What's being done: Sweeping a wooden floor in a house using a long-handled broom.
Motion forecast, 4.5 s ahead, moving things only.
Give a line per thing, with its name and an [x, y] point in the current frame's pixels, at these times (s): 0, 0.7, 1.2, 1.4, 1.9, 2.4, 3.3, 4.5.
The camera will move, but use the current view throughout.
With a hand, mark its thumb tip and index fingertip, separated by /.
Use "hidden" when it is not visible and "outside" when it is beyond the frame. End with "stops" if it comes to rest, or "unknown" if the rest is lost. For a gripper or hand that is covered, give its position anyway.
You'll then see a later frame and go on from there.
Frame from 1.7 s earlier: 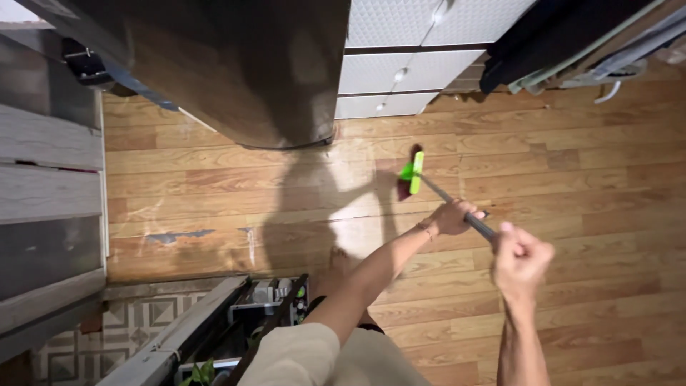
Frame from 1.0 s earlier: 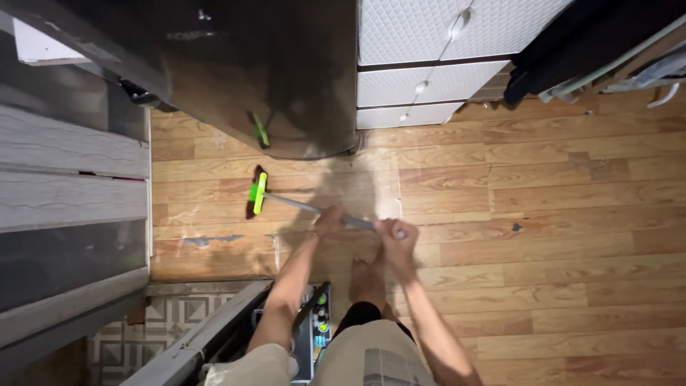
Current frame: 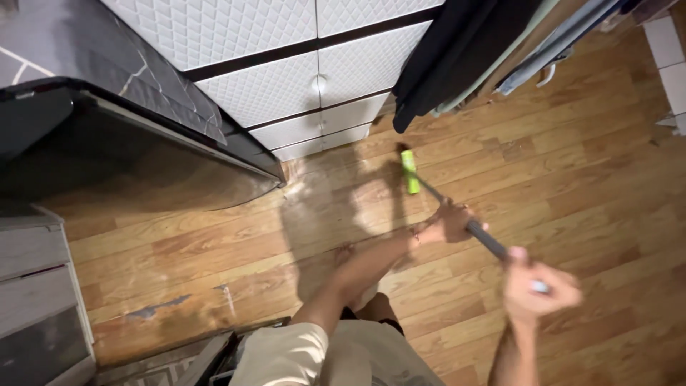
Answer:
green broom with long gray handle: [439, 197] [390, 180] [506, 153] [482, 190] [389, 243] [563, 215] [417, 206] [502, 138]
left hand: [481, 229]/[469, 231] [430, 198]/[416, 192] [529, 180]/[513, 184] [515, 217]/[507, 203] [415, 242]/[409, 244] [584, 235]/[571, 237] [438, 211]/[426, 214] [513, 162]/[500, 164]
right hand: [517, 247]/[524, 279] [492, 176]/[502, 203] [569, 186]/[583, 212] [664, 195]/[680, 232] [478, 237]/[482, 242] [668, 252]/[682, 280] [499, 209]/[511, 220] [635, 133]/[650, 147]

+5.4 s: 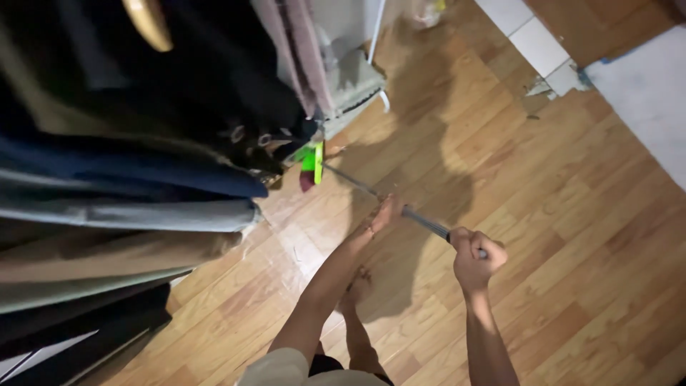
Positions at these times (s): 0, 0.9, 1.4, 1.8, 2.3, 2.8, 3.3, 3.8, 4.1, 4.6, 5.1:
green broom with long gray handle: [374, 193] [453, 198] [281, 259] [347, 211] [422, 147] [353, 228] [300, 273] [436, 196] [484, 187] outside outside
left hand: [414, 199]/[411, 199] [489, 224]/[484, 221] [334, 242]/[327, 251] [375, 197]/[380, 192] [463, 164]/[453, 163] [410, 234]/[401, 232] [346, 254]/[342, 259] [472, 212]/[462, 213] [486, 231]/[474, 224] outside outside
right hand: [465, 232]/[474, 256] [548, 268]/[551, 293] [364, 234]/[374, 245] [437, 195]/[445, 216] [473, 177]/[477, 201] [499, 225]/[499, 247] [366, 236]/[379, 245] [470, 230]/[483, 252] [455, 262]/[457, 281] outside outside

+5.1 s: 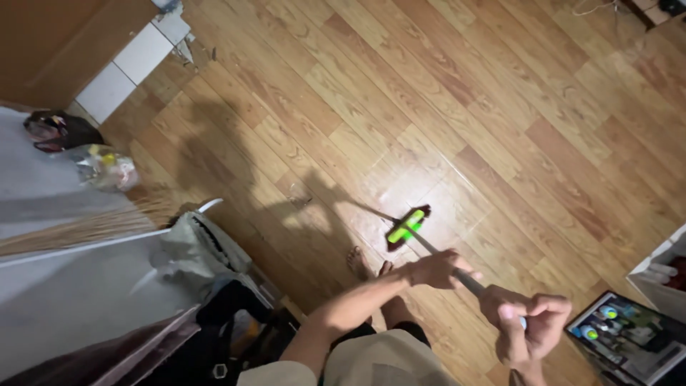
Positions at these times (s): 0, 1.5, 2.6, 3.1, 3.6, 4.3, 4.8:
green broom with long gray handle: [435, 252] [565, 222] [598, 148] [608, 128] [462, 42] outside outside
left hand: [476, 278]/[458, 277] [579, 260]/[560, 259] [607, 206]/[605, 195] [605, 181]/[597, 178] [475, 87]/[457, 94] outside outside
right hand: [507, 306]/[531, 308] [661, 275]/[681, 300] outside [681, 146]/outside [558, 38]/[572, 40] outside outside

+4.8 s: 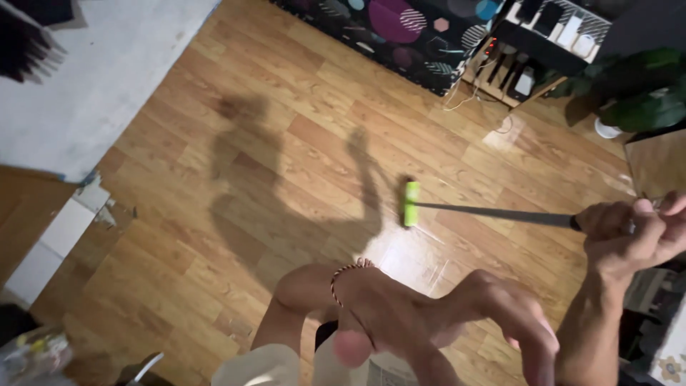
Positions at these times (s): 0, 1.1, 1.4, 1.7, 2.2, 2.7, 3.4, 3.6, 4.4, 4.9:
green broom with long gray handle: [495, 212] [427, 181] [334, 197] [280, 193] [440, 115] [372, 97] [223, 139] [266, 79] [307, 13] [233, 95]
left hand: [334, 313]/outside [467, 199]/[453, 205] [367, 203]/[361, 203] [322, 193]/[318, 200] [482, 140]/[477, 143] [413, 109]/[403, 123] [264, 146]/[263, 143] [317, 89]/[312, 86] [351, 19]/[350, 36] [275, 96]/[276, 95]
right hand: [645, 206]/[659, 207] [515, 196]/[522, 202] [422, 194]/[418, 199] [377, 186]/[368, 193] [494, 108]/[512, 101] [404, 79]/[405, 90] [275, 118]/[278, 127] outside/[341, 25] outside [284, 35]/[290, 51]

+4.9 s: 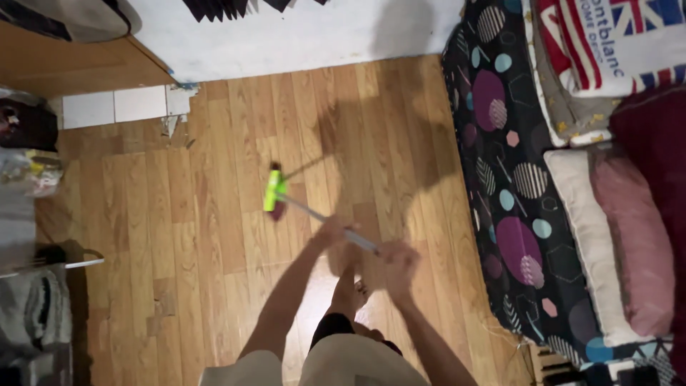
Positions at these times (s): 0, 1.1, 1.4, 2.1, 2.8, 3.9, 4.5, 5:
green broom with long gray handle: [320, 218] [420, 141] [343, 147] [375, 89] [382, 60] outside outside [274, 19]
left hand: [355, 233]/[358, 231] [454, 168]/[445, 174] [384, 174]/[384, 167] [418, 128]/[416, 125] [421, 83]/[412, 92] [483, 17]/[475, 29] [418, 27]/[413, 32] [318, 46]/[315, 48]
right hand: [401, 248]/[392, 262] [499, 118]/[482, 158] [421, 117]/[412, 139] [486, 18]/[486, 36] [480, 14]/[457, 40] outside outside outside

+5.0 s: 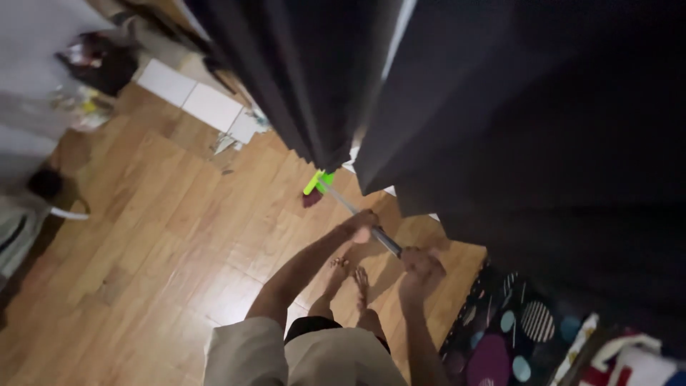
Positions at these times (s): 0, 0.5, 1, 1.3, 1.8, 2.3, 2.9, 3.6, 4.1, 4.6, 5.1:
green broom with long gray handle: [355, 211] [331, 230] outside [269, 362] [234, 291] outside outside [119, 336] outside outside [44, 363]
left hand: [381, 236]/[378, 233] [380, 227]/[374, 222] [296, 354]/[290, 355] [292, 311]/[285, 309] [283, 244]/[279, 248] outside [203, 378]/[199, 373] [197, 311]/[190, 299] outside outside [126, 330]/[127, 324]
right hand: [422, 255]/[415, 266] [457, 249]/[469, 235] [264, 363]/[286, 351] [259, 322]/[282, 321] [225, 346]/[260, 345] outside outside outside outside outside outside

